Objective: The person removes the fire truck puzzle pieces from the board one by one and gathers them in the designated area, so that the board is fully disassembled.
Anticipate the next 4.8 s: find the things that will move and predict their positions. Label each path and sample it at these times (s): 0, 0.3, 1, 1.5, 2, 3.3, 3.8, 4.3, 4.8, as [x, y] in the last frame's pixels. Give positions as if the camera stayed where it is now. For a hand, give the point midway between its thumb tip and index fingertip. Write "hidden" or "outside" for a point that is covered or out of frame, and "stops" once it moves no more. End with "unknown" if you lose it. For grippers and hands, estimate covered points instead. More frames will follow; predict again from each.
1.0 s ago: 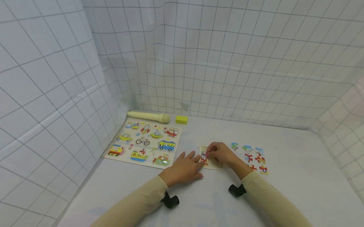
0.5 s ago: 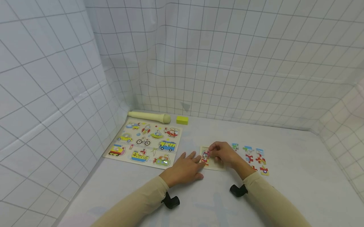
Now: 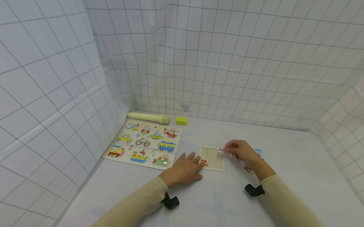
red, white and blue fire truck puzzle piece: [222, 151] [235, 152] [237, 156] stops
red and cream fire truck corner puzzle piece: [204, 163] [204, 163] [204, 163] [204, 163] [204, 163] [212, 160] [236, 159] [237, 164] [237, 166]
right hand: [219, 149] [232, 149] [234, 147] [218, 150] [203, 160] [209, 158] [233, 157] [233, 162] [233, 163]

